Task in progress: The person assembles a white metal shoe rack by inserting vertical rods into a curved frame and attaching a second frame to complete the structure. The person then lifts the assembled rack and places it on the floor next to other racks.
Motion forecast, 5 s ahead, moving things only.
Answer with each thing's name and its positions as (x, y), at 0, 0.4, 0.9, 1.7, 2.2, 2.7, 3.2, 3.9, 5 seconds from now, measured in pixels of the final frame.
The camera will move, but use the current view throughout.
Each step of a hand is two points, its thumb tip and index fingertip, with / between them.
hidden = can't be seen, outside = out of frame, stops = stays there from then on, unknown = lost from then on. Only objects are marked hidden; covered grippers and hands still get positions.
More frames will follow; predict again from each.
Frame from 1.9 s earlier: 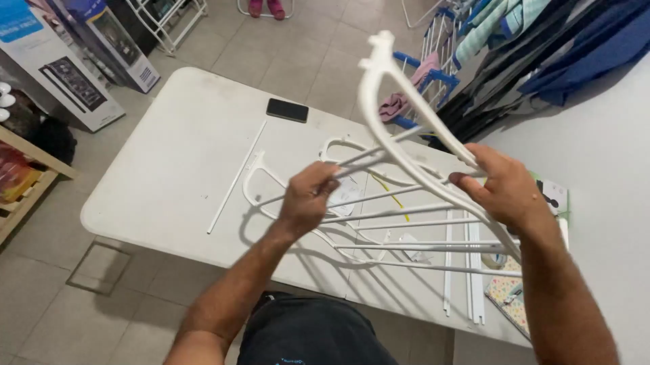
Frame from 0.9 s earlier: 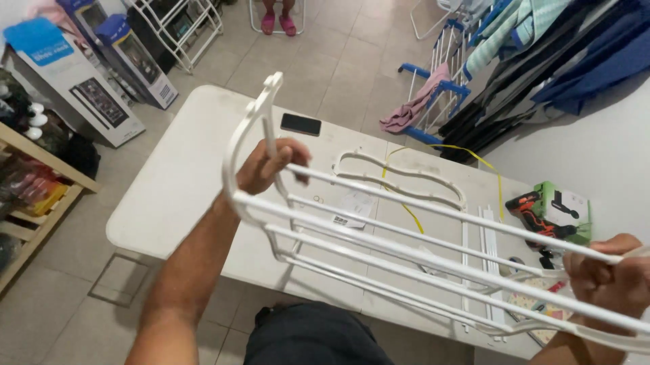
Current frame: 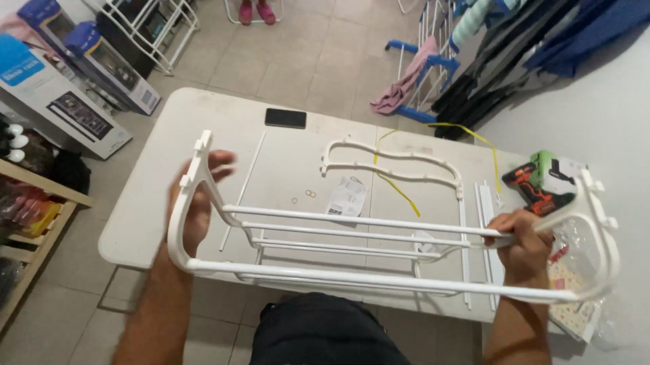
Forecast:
white shoe rack with rods: (371, 248) (354, 241) (355, 235) (355, 225) (367, 213) (368, 217) (362, 211) (372, 224) (356, 206)
left hand: (199, 200)/(223, 171) (200, 208)/(203, 188) (214, 183)/(225, 193) (229, 186)/(246, 188) (226, 168)/(245, 184) (212, 174)/(250, 187) (241, 182)/(244, 200) (227, 173)/(248, 190) (194, 255)/(220, 250)
right hand: (518, 219)/(499, 236) (486, 203)/(475, 219) (519, 269)/(490, 254) (498, 235)/(470, 233) (523, 246)/(501, 235) (524, 228)/(493, 233) (537, 198)/(512, 184) (518, 232)/(501, 229) (491, 271)/(480, 259)

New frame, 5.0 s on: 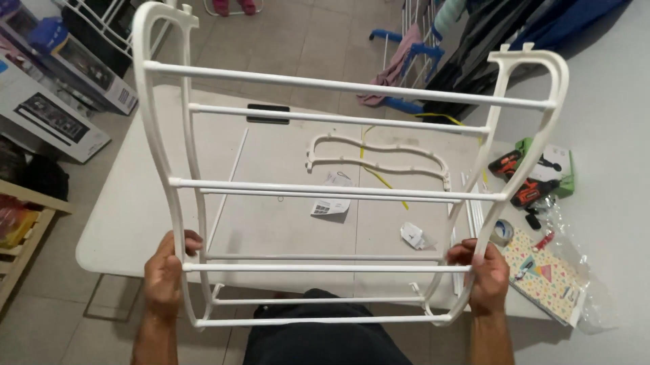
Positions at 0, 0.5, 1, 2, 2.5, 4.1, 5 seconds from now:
white shoe rack with rods: (340, 198) (359, 192) (358, 207) (360, 228) (373, 215) (343, 208) (350, 275)
left hand: (172, 258)/(201, 250) (208, 245)/(207, 271) (237, 252)/(236, 259) (216, 220)/(240, 233) (242, 253)/(246, 259) (68, 171)/(104, 98) (163, 211)/(185, 215)
right hand: (476, 256)/(466, 245) (500, 259)/(492, 274) (525, 265)/(494, 261) (484, 248)/(470, 249) (499, 241)/(484, 258) outside (575, 262)/(551, 240)

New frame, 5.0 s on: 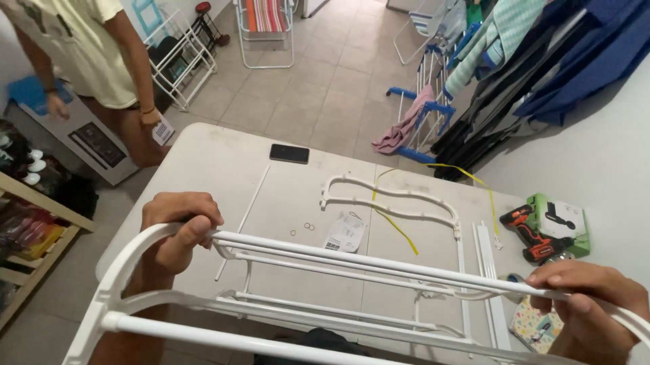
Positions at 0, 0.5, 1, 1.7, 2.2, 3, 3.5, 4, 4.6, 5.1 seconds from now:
white shoe rack with rods: (361, 294) (364, 272) (356, 272) (350, 258) (358, 252) (420, 207) (412, 161) (321, 184) outside outside
left hand: (204, 220)/(219, 227) (153, 272)/(199, 231) (169, 246)/(215, 211) (198, 246)/(206, 227) (216, 219)/(235, 190) (195, 237)/(221, 183) (269, 265)/(271, 273) outside/(173, 308) outside unknown
right hand: (579, 301)/(556, 279) (571, 252)/(545, 253) (537, 235)/(523, 252) (602, 298)/(541, 264) (538, 269)/(509, 247) outside (532, 273)/(495, 276) (435, 227)/(434, 252) (159, 261)/(152, 264) (35, 214)/(38, 221)

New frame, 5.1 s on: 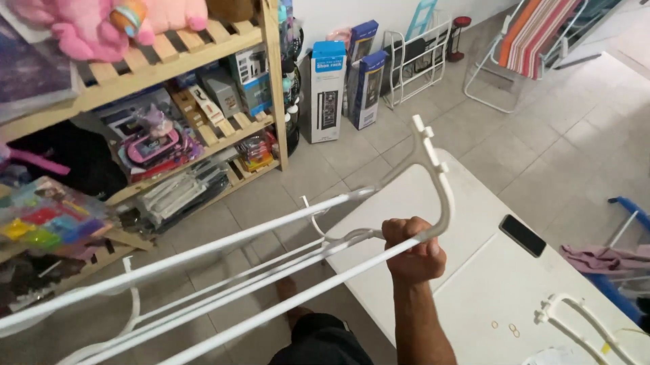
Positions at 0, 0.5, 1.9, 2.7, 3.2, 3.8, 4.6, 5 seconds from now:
white shoe rack with rods: (254, 274) (281, 184) (356, 117) (352, 112) stops
right hand: (427, 247)/(414, 247) (400, 123)/(395, 133) (399, 85)/(399, 88) (394, 72)/(391, 81) (395, 76)/(396, 80) (394, 74)/(400, 77) (367, 118)/(367, 117) (369, 124)/(372, 124)

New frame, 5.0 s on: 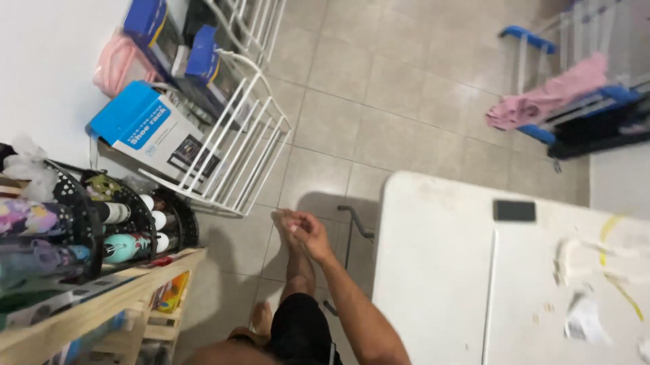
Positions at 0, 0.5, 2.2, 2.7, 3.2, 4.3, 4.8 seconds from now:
pair of curved white side frames: (604, 262) (604, 262) (604, 262) (610, 257) (616, 268) outside outside
left hand: (294, 278)/(283, 281) (280, 342)/(282, 345) outside unknown
right hand: (291, 228)/(292, 217) outside outside (624, 290)/(619, 273) (641, 279)/(636, 274) outside outside

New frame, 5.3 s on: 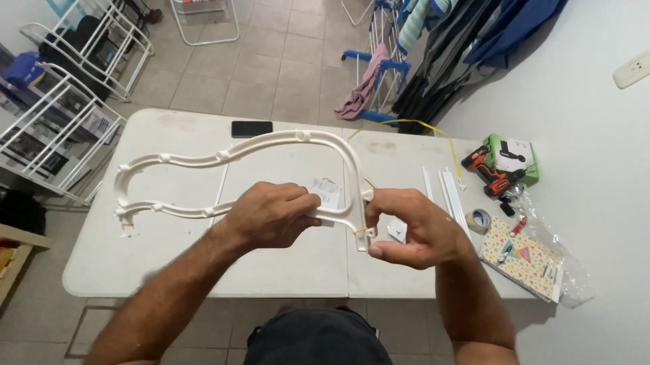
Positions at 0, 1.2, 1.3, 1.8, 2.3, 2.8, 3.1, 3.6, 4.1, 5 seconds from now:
pair of curved white side frames: (244, 177) (232, 161) (224, 160) (191, 173) (231, 157) (310, 145) (341, 174) (342, 175) (338, 153) (323, 162)
small tan rubber band: hidden hidden hidden (342, 246) (364, 200) (399, 126) (381, 147) (390, 172) (366, 137) (374, 141)
left hand: (321, 220)/(314, 208) (281, 187)/(275, 189) (253, 183)/(248, 194) (40, 158)/(69, 173) (99, 188)/(119, 182) (268, 197)/(253, 168) (350, 159)/(341, 141) (353, 178)/(339, 165) (337, 164)/(330, 154) (331, 174)/(324, 165)
right hand: (368, 243)/(369, 230) (366, 228)/(364, 229) (376, 226)/(373, 223) (373, 234)/(345, 236) (398, 192)/(407, 179) (390, 134)/(395, 103) (373, 160)/(368, 128) (396, 171)/(399, 162) (368, 144)/(378, 150) (407, 136)/(408, 147)

